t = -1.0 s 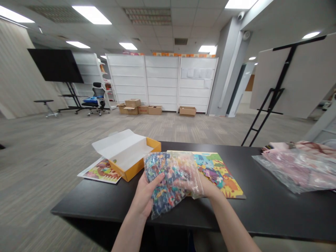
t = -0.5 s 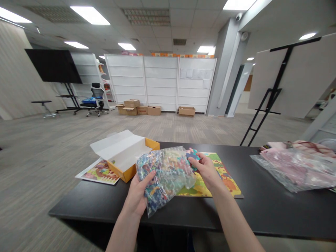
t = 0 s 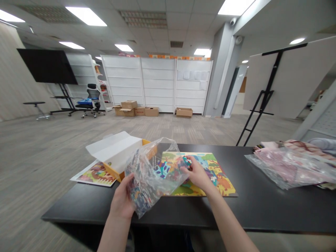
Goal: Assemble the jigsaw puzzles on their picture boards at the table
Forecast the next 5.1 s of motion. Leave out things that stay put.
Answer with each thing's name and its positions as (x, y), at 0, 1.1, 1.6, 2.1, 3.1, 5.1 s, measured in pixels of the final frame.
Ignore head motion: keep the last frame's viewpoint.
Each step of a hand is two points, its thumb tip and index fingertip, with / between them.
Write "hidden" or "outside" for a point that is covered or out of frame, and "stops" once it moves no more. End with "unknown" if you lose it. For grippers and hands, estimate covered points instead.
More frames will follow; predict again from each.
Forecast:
clear plastic puzzle bag: (154, 176) (169, 185) (172, 187) (169, 185) (169, 185) (176, 185)
left hand: (135, 174)/(137, 164) (156, 174)/(156, 167) (159, 177)/(158, 169) (157, 175)/(155, 167) (155, 174)/(153, 165) (168, 179)/(165, 170)
right hand: (182, 166)/(183, 158) (174, 183)/(173, 177) (173, 182)/(178, 184) (172, 184)/(173, 171) (170, 188)/(171, 184) (172, 169)/(171, 164)

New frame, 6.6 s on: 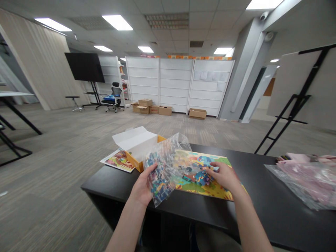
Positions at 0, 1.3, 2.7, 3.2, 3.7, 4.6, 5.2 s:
clear plastic puzzle bag: (167, 167) (171, 168) (191, 183) (193, 184) (197, 190) (168, 166) (174, 168)
handful of blue and pink puzzle pieces: hidden hidden hidden hidden (190, 174) (226, 157) (220, 166)
left hand: (159, 166)/(163, 163) (160, 165)/(164, 162) (174, 166)/(176, 164) (173, 166)/(176, 164) (180, 170)/(182, 165) (151, 162)/(151, 155) (157, 162)/(158, 155)
right hand: (207, 167)/(209, 165) (224, 164)/(224, 163) unknown

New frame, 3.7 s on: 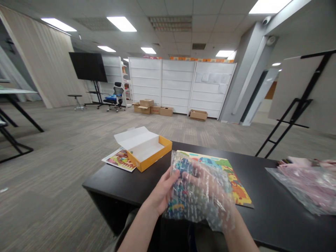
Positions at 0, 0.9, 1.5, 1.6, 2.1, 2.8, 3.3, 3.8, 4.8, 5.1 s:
clear plastic puzzle bag: (198, 190) (170, 166) (176, 168) (177, 168) (177, 170) (194, 183) (194, 184) (188, 173) (167, 155) (172, 156)
handful of blue and pink puzzle pieces: (192, 175) (227, 159) (221, 167) stops
cluster of blue and brown puzzle pieces: hidden hidden hidden hidden hidden hidden (186, 185) (187, 178) hidden hidden
left hand: (181, 170)/(183, 166) (153, 162)/(153, 155) (159, 163)/(159, 155) (160, 163)/(160, 155) (160, 163)/(160, 156) (174, 164)/(176, 160) (171, 164)/(174, 161) (162, 158)/(167, 153) (148, 160)/(153, 153) (148, 159)/(152, 153)
right hand: (184, 172)/(182, 163) (226, 156)/(231, 152) (220, 161)/(226, 159) (220, 162)/(226, 161) (223, 156)/(222, 157) (178, 185)/(174, 175) (174, 198)/(170, 190) (186, 179)/(184, 174) (176, 169)/(173, 165) (176, 175)/(174, 163)

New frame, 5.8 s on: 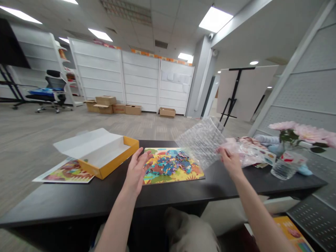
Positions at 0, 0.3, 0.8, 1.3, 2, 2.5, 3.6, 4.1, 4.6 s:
clear plastic puzzle bag: (202, 143) (231, 149) (233, 154) (231, 153) (218, 146) stops
handful of blue and pink puzzle pieces: (182, 157) (182, 157) (182, 157) (182, 157) (182, 157) (182, 157) (183, 159) (188, 159) (202, 163)
left hand: (147, 154)/(143, 148) (145, 155)/(142, 150) (140, 174)/(140, 167) (145, 174)/(145, 167) (150, 178)/(148, 166) (150, 176)/(148, 168) stops
right hand: (219, 148)/(216, 153) (246, 154)/(248, 158) (219, 160)/(217, 159) (216, 149)/(217, 146) (188, 146)/(189, 144) (181, 148)/(181, 151) (183, 156)/(186, 155) (188, 157)/(188, 157) (196, 161)/(197, 161)

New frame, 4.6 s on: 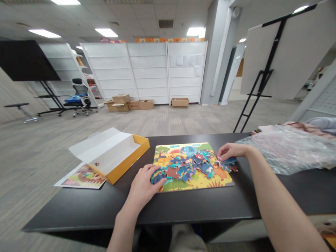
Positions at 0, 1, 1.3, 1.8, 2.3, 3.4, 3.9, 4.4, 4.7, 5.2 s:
small clump of dark blue puzzle pieces: (158, 177) (159, 176) (159, 177) hidden hidden (145, 171) stops
left hand: (163, 178)/(161, 169) (164, 178)/(162, 170) (166, 180)/(162, 168) (181, 177)/(181, 163) (182, 180)/(182, 166) (144, 175)/(140, 167) (142, 175)/(139, 167) (142, 176)/(141, 169) stops
right hand: (220, 161)/(221, 160) (191, 162)/(194, 157) (192, 156)/(192, 155) (191, 166)/(185, 157) (190, 169)/(186, 162) (221, 155)/(221, 153) (211, 160)/(209, 153) (223, 151)/(223, 151) (211, 152)/(211, 152) (205, 166)/(202, 156)

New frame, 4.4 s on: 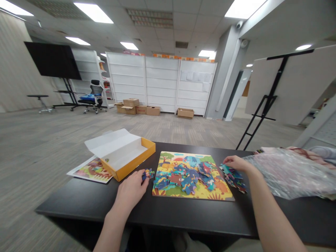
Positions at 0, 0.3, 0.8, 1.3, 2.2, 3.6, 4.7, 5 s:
red and blue puzzle piece cluster: (205, 169) (205, 169) (207, 168) (205, 167) (166, 164) (146, 163) (150, 162) (161, 160)
bunch of navy puzzle pieces: hidden hidden hidden hidden hidden (195, 175) (195, 175) (202, 176)
left hand: (146, 178)/(145, 172) (146, 177)/(145, 172) (146, 176)/(145, 172) (146, 175)/(146, 170) (171, 166)/(165, 158) (149, 164)/(143, 158) (153, 164)/(147, 157) (164, 164)/(158, 157)
right hand: (224, 166)/(224, 165) (212, 165)/(213, 165) (206, 177)/(204, 168) (206, 169)/(205, 164) (189, 188)/(185, 173) (215, 158)/(214, 157) (221, 158)/(222, 155) (200, 167)/(200, 167)

